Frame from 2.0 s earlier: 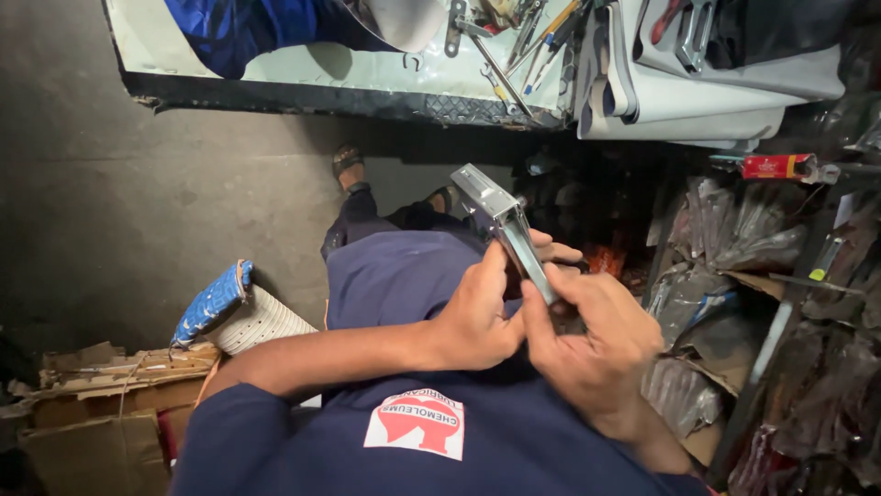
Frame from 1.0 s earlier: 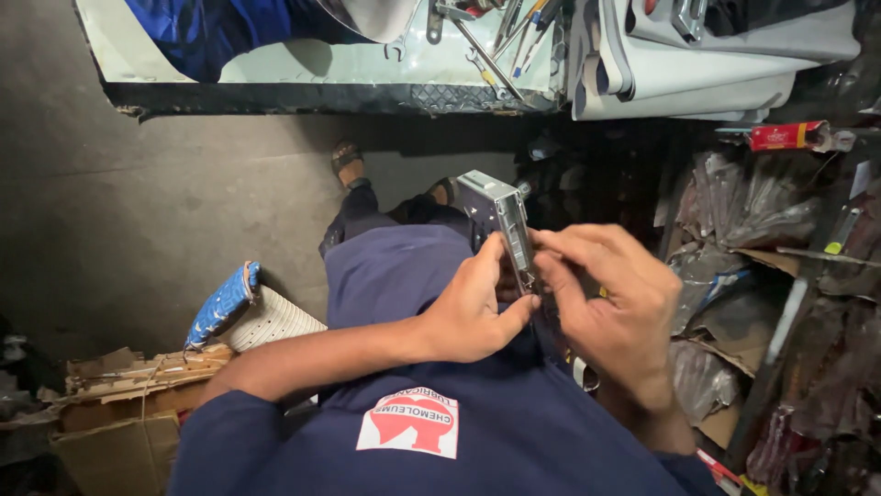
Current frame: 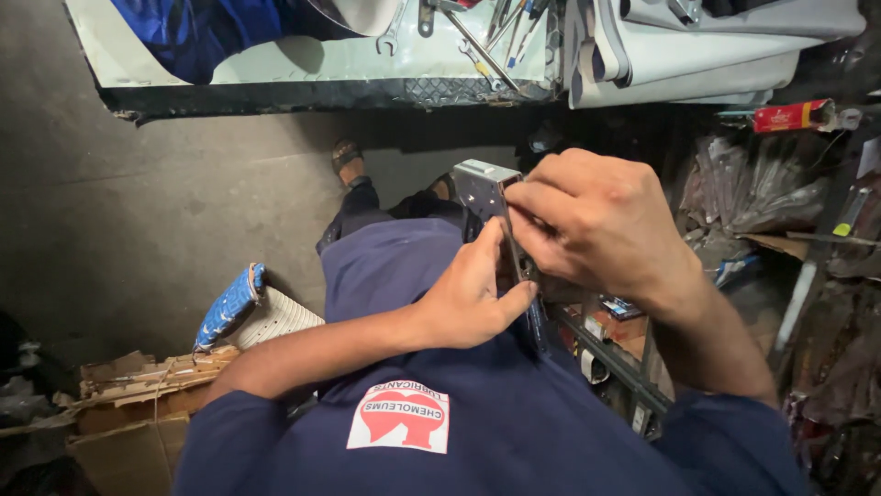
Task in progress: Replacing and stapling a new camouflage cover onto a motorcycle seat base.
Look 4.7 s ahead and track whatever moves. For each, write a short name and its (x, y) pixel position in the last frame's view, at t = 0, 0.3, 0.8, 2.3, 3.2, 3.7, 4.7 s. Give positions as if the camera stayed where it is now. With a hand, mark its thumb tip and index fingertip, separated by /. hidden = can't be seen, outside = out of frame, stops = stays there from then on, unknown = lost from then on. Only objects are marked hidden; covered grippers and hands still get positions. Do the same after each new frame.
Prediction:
metal staple gun: (491, 214) (495, 203) (509, 189) (480, 258) (464, 204) (339, 126) outside
left hand: (531, 287)/(525, 237) (532, 282)/(527, 235) (536, 277)/(536, 234) (471, 289)/(492, 273) (476, 216)/(483, 234) (250, 105)/(326, 131) outside/(224, 8)
right hand: (515, 215)/(512, 194) (517, 207)/(516, 191) (542, 208)/(543, 190) (564, 244)/(530, 225) (564, 232)/(582, 228) (393, 232)/(400, 222) (272, 58)/(256, 23)

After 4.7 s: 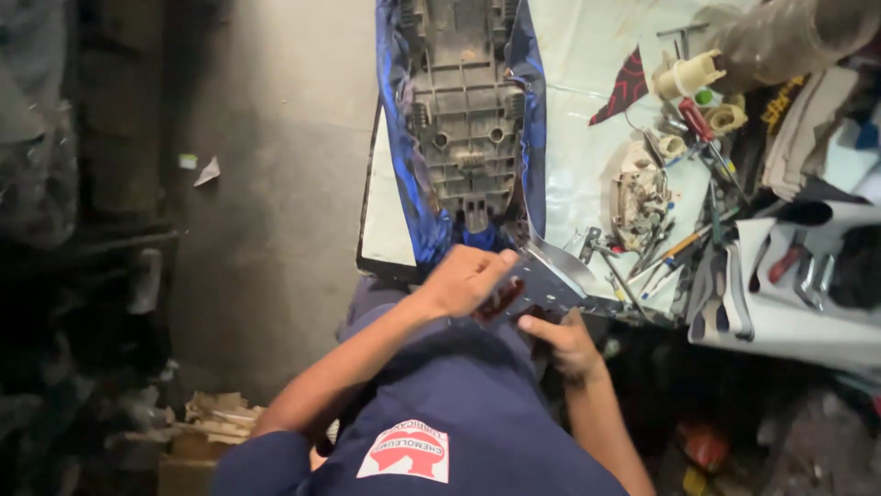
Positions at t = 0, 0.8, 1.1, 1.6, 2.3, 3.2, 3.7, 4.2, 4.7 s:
metal staple gun: (530, 289) (558, 303) (570, 244) (570, 232) stops
plastic motorcycle seat base: (465, 90) (461, 101) (464, 104) (458, 127) (470, 130) (480, 137) stops
blue camouflage seat cover: (420, 172) (426, 221) (424, 228) (513, 196) (536, 198) (547, 207) (546, 207) (550, 205) (551, 212)
left hand: (512, 255)/(505, 296) (421, 164)/(414, 168) (425, 177)/(399, 127) (506, 243)/(532, 192) (503, 245)/(531, 205) (493, 211)/(504, 166) (478, 195)/(481, 154) (492, 215)/(474, 146) (491, 215)/(476, 144)
right hand: (519, 324)/(511, 294) (538, 305)/(541, 315) (564, 276)/(567, 275) (530, 282)/(525, 284) (549, 310)/(550, 287) (515, 260)/(529, 273) (504, 245)/(520, 256) (506, 226)/(525, 235) (504, 228)/(518, 238)

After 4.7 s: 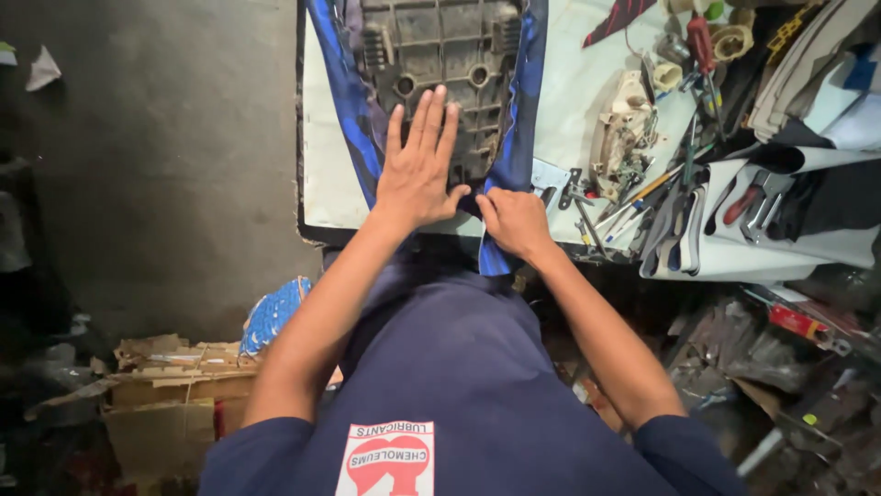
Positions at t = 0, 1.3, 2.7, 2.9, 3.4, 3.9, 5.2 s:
plastic motorcycle seat base: (440, 41) (429, 5) (437, 88) (423, 70) (385, 65) (428, 86) (416, 95)
blue camouflage seat cover: (515, 145) (360, 107) (574, 269) (553, 239) (500, 250) (558, 259) (499, 181)
left hand: (466, 192)/(448, 102) (394, 167)/(374, 125) (352, 278)/(387, 276) (349, 268)/(376, 267) (295, 266)/(317, 257) (348, 286)/(367, 269) (340, 135)/(340, 104)
right hand: (478, 200)/(493, 210) (432, 103)/(474, 76) (639, 236)/(615, 215) (575, 162)/(564, 141) (855, 186)/(834, 147) (579, 210)/(544, 195) (465, 280)/(495, 265)

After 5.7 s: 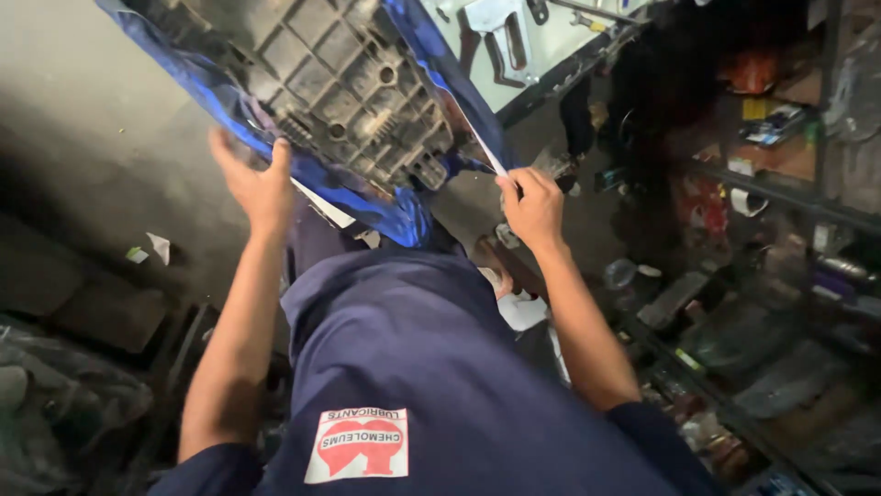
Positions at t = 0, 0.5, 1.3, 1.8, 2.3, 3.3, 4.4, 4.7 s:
plastic motorcycle seat base: (330, 69) (301, 53) (288, 25) stops
blue camouflage seat cover: (454, 83) (434, 56) (418, 37) (431, 39) (412, 39) (431, 43) (431, 39) (431, 35)
left hand: (291, 147)/(253, 122) (485, 163)/(516, 122) (497, 157)/(500, 151) (512, 151)/(509, 149) (509, 155)/(509, 147) (498, 160)/(509, 152) (476, 139)/(505, 112) (480, 132)/(503, 114)
right hand: (502, 177)/(509, 177) (542, 184)/(550, 181) (503, 175)/(497, 183) (496, 187)/(500, 175) (481, 175)/(471, 179) (478, 159)/(486, 154) (498, 207)/(517, 191) (513, 182)/(516, 186)

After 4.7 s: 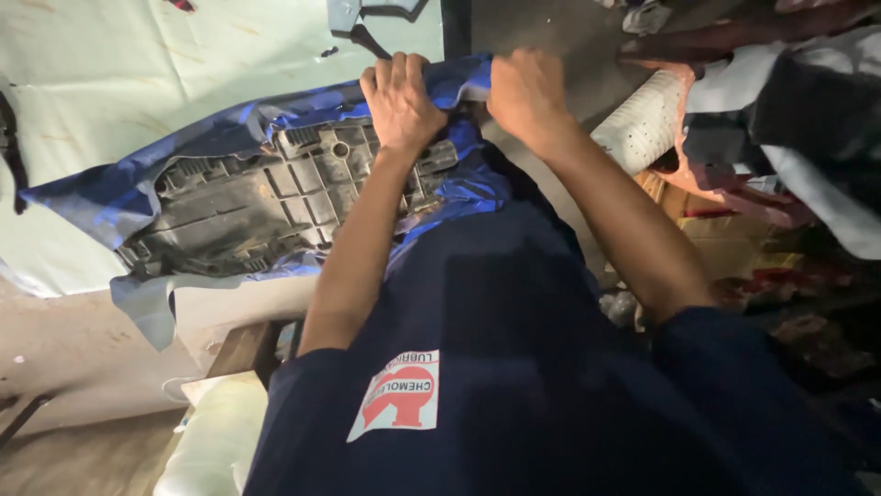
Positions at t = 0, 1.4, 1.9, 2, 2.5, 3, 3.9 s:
blue camouflage seat cover: (319, 106) (289, 120) (288, 118) (289, 118) (292, 113) (308, 112) (329, 110)
left hand: (429, 95)/(422, 65) (434, 92)/(445, 78) (442, 115)/(440, 79) (443, 117)/(436, 78) (443, 116)/(424, 74) (442, 124)/(429, 87) (442, 120)/(440, 63)
right hand: (498, 88)/(505, 85) (460, 136)/(465, 134) (453, 135)/(468, 132) (450, 131)/(450, 123) (434, 130)/(447, 117) (442, 133)/(454, 119) (448, 118)/(466, 135)

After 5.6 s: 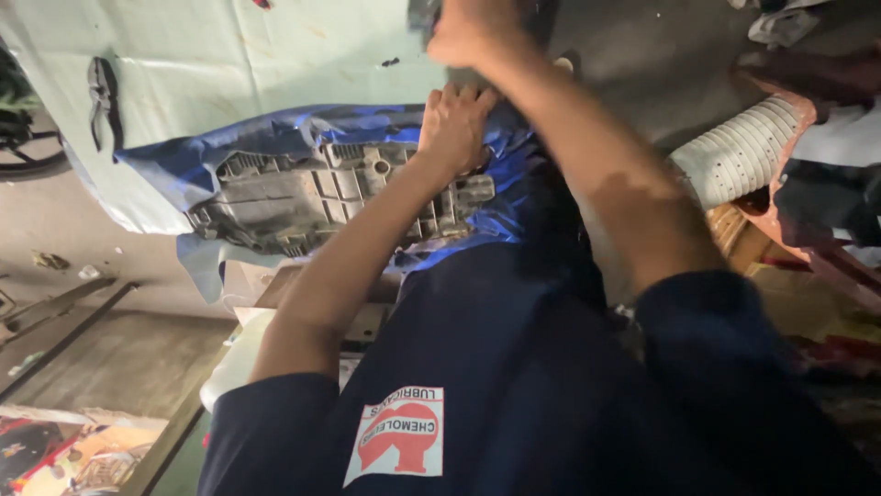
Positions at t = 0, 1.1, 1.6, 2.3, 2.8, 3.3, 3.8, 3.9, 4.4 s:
metal staple gun: (427, 19) (536, 156) (509, 178) (512, 165) (513, 158) (520, 160) (630, 251) (616, 258) (540, 244)
plastic motorcycle seat base: (335, 196) (335, 196) (335, 196) (335, 196) (335, 196) (335, 196) (321, 194) (321, 197) (337, 232)
blue camouflage seat cover: (365, 125) (371, 115) (365, 111) (355, 104) (349, 113) (349, 110) (354, 110) (350, 112) (438, 253)
left hand: (482, 147)/(486, 97) (476, 133)/(488, 88) (468, 137)/(487, 89) (468, 135)/(484, 85) (462, 146)/(485, 93) (465, 145)/(486, 90) (473, 145)/(485, 78) (475, 145)/(476, 82) (429, 262)/(363, 264)
right hand: (453, 38)/(455, 31) (523, 161)/(526, 149) (532, 192)/(527, 165) (536, 192)/(529, 166) (517, 184)/(522, 174) (526, 194)/(528, 179) (611, 273)/(622, 264) (605, 285)/(616, 271) (554, 273)/(563, 258)

